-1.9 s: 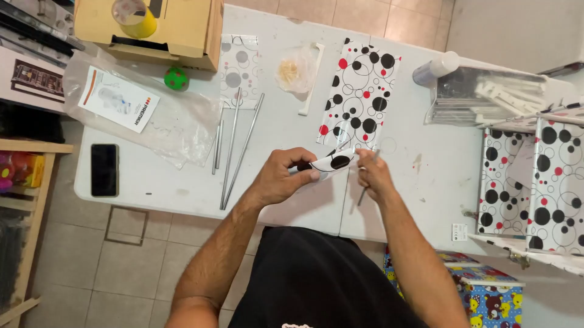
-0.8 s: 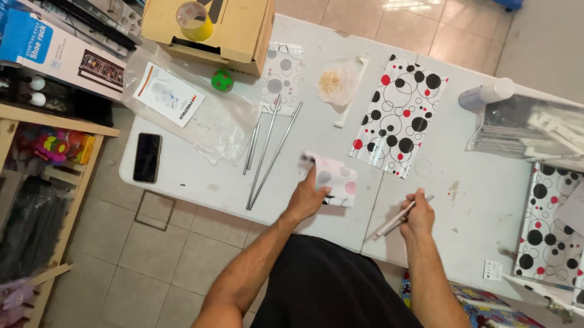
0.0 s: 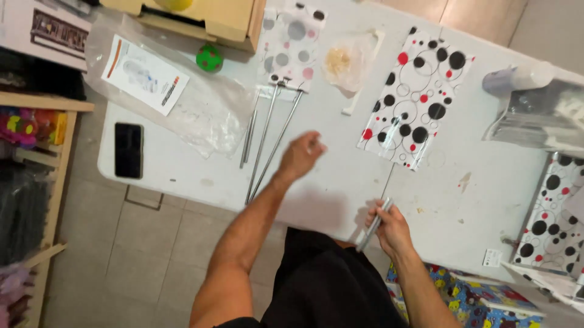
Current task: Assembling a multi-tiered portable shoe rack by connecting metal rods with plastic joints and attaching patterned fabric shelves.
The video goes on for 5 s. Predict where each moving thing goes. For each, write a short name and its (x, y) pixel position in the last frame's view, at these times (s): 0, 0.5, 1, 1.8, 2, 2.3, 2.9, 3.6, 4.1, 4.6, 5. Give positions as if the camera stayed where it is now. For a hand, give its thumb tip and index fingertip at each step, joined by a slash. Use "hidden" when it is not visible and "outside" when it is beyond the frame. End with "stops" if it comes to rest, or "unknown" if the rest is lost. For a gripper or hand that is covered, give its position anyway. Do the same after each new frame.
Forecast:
pair of short metal rods: (375, 224) (257, 126) (280, 143) hidden hidden hidden hidden hidden hidden hidden hidden
bunch of metal rods: (266, 141) (270, 127) (280, 141) (267, 153) (276, 163) (328, 192) (328, 192) (328, 192) (328, 192) (328, 192) hidden
multi-tier dotted shoe rack: (557, 219) (557, 219) (557, 219) (557, 219) (557, 219) (557, 219) outside (520, 197) (383, 180) (373, 226) (348, 214)
long dotted fabric shelf: hidden hidden hidden hidden outside outside outside outside (489, 258) (493, 266) (456, 252)
left hand: (323, 147)/(318, 135) (264, 134)/(256, 126) (278, 158)/(271, 142) (268, 167)/(256, 146) (281, 165)/(272, 146) (404, 214)/(404, 192) outside (564, 325)/outside outside outside outside
right hand: (378, 208)/(378, 202) (345, 202)/(341, 199) (363, 208)/(358, 208) (395, 223)/(389, 222) (412, 234)/(407, 234) outside outside outside (524, 314)/(502, 280) outside/(552, 273) outside

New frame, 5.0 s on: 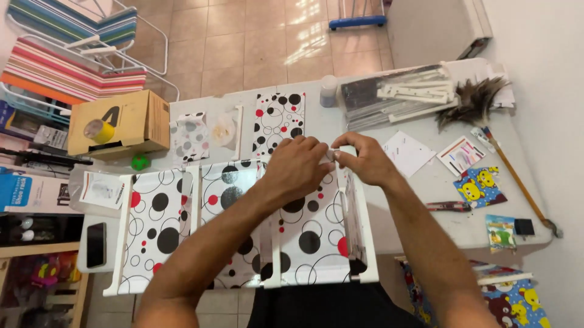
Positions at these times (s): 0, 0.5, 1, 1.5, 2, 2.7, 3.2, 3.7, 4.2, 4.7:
multi-tier dotted shoe rack: (239, 223) (239, 239) (238, 242) (230, 239) (225, 226) (226, 216) (219, 212) (226, 169) (225, 165) (222, 161)
long dotted fabric shelf: (351, 223) (352, 232) (355, 235) (354, 214) (353, 204) (354, 194) (347, 201) (325, 151) (315, 126) (307, 120)
white plastic side bar: (362, 214) (367, 230) (369, 224) (367, 215) (365, 195) (365, 178) (353, 179) (305, 111) (272, 83) (254, 74)
left hand: (329, 166)/(322, 156) (331, 161)/(324, 169) (335, 160)/(325, 173) (316, 154)/(310, 165) (317, 137)/(308, 151) (346, 264)/(333, 261) (334, 255)/(322, 254) (278, 165)/(276, 161) (243, 141)/(244, 142) (223, 135)/(231, 136)
right hand: (333, 156)/(330, 148) (342, 164)/(339, 173) (345, 167)/(343, 177) (368, 156)/(365, 126) (388, 174)/(391, 145) (341, 262)/(350, 259) (358, 286)/(348, 259) (347, 253)/(341, 229) (363, 227)/(339, 218) (358, 208)/(334, 208)

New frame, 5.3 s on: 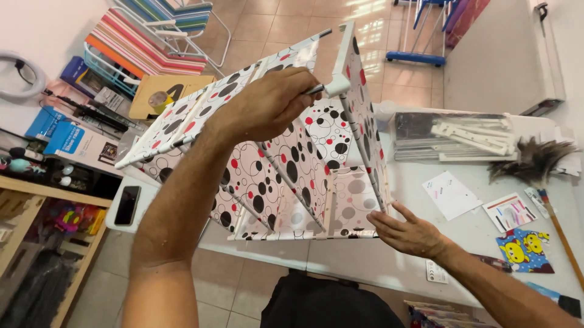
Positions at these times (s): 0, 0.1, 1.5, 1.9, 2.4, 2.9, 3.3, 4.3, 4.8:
multi-tier dotted shoe rack: (265, 155) (261, 152) (321, 179) (308, 180) (320, 196) (328, 194) (333, 193) (337, 182) (358, 156)
long dotted fabric shelf: (365, 123) (364, 120) (405, 192) (431, 192) (454, 204) (459, 195) (466, 195) (528, 228) (518, 223)
white plastic side bar: hidden hidden hidden (402, 291) outside outside outside (537, 267) (523, 229)
white plastic side bar: (342, 56) (341, 53) (416, 110) (436, 123) (465, 141) (468, 136) (475, 131) hidden hidden
left hand: (308, 95)/(313, 102) (313, 88)/(311, 96) (255, 210)/(257, 214) (389, 294)/(377, 275) (407, 322)/(384, 320) outside/(391, 322) outside/(395, 323) outside/(446, 306) (458, 274)/(445, 277)
right hand: (385, 229)/(377, 227) (380, 225)/(378, 225) (379, 286)/(377, 285) (386, 298)/(399, 292) outside outside outside (570, 208)/(546, 223) (576, 177)/(570, 147)

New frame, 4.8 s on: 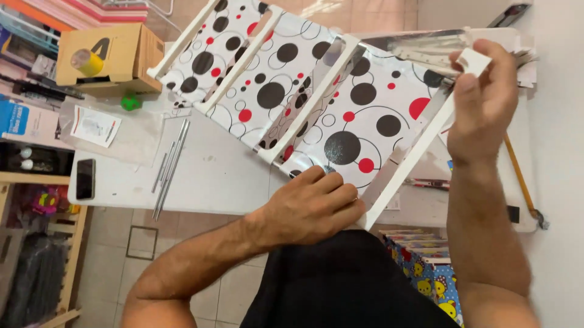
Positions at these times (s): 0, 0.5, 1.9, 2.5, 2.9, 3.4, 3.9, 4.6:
multi-tier dotted shoe rack: (297, 96) (301, 96) (320, 105) stops
long dotted fabric shelf: (415, 141) (436, 138) (527, 228) (359, 219) (232, 236) (186, 246) (142, 256) (250, 207)
white plastic side bar: (420, 146) (447, 140) (390, 233) (271, 166) (175, 190) (122, 254) (96, 248) (96, 164)
white plastic side bar: hidden hidden outside (436, 249) (271, 257) hidden hidden (240, 245)
left hand: (357, 200)/(349, 205) (385, 230)/(367, 212) (352, 258)/(375, 219) (227, 193)/(243, 192) (107, 235)/(124, 222) (111, 288)/(128, 267) (69, 262)/(93, 255) (52, 154)/(69, 154)
right hand: (469, 80)/(478, 49) (361, 223)/(390, 213) unknown

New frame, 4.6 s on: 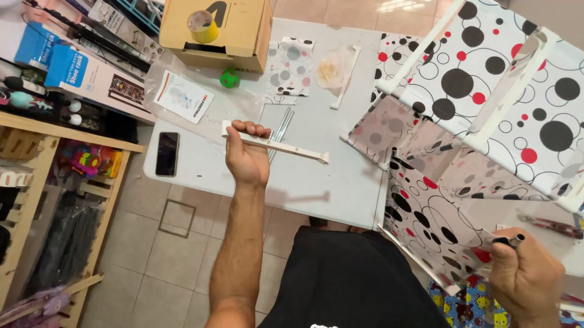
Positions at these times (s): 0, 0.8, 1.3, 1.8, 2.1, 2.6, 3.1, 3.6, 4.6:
multi-tier dotted shoe rack: (484, 109) (484, 109) (484, 109) (484, 109) (484, 109) (484, 109) (484, 109) (484, 109) outside
long dotted fabric shelf: (433, 219) (442, 222) (410, 230) (329, 166) (303, 164) (322, 182) (306, 178) (248, 122) (267, 148)
white plastic side bar: (276, 145) (355, 53) (348, 93) stops
white plastic side bar: (418, 259) (422, 249) (332, 209) (226, 161) (181, 140) (240, 156) (215, 134) (191, 129) (279, 175)
long metal rod: hidden hidden hidden (288, 149) (265, 150) (337, 167) (315, 146) (219, 64) (251, 86)
long metal rod: hidden hidden hidden (341, 191) (335, 197) (326, 206) (292, 203) (275, 177) (335, 224)
left hand: (231, 126)/(245, 128) (333, 44)/(332, 46) (324, 121)/(308, 122) (285, 151)/(291, 153) (279, 157)/(278, 150) (212, 139)/(213, 127) (223, 140)/(231, 153) (182, 125)/(211, 104) (277, 169)/(285, 146)
right hand: (497, 242)/(494, 247) (493, 245)/(490, 248) (458, 266)/(458, 260) (398, 200)/(401, 190) (345, 180)/(376, 147) (398, 212)/(404, 215) (402, 201)/(399, 198) outside outside

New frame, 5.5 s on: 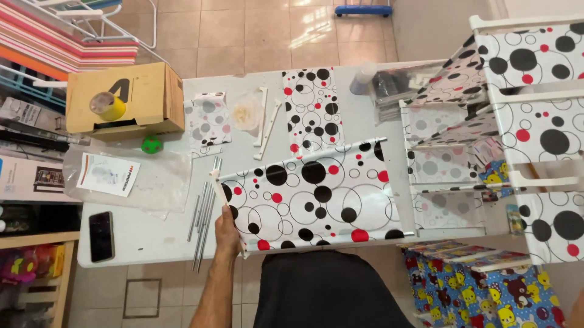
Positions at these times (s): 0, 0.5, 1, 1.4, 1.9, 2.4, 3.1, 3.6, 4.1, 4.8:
long dotted fabric shelf: (310, 200) (305, 197) (338, 121) (324, 117) (318, 120) stops
white plastic side bar: (228, 214) (195, 205) outside (154, 264) (237, 190) (236, 210) (164, 237) (91, 247) (89, 248) (81, 234)
long metal rod: (301, 158) (293, 162) (33, 187) (213, 190) (306, 199) (309, 221) (268, 218) (190, 261) (181, 239) (172, 238)
long metal rod: (328, 243) (298, 233) (119, 257) (260, 251) (276, 241) (273, 257) (225, 267) (122, 271) (117, 297) (126, 279)
left hand: (224, 210)/(244, 214) (196, 196)/(204, 214) outside (147, 259)/(161, 273) (235, 199)/(230, 210) (242, 199)/(241, 211) (182, 220)/(182, 231) (98, 245)/(114, 241) (82, 223)/(93, 235) (79, 215)/(93, 231)

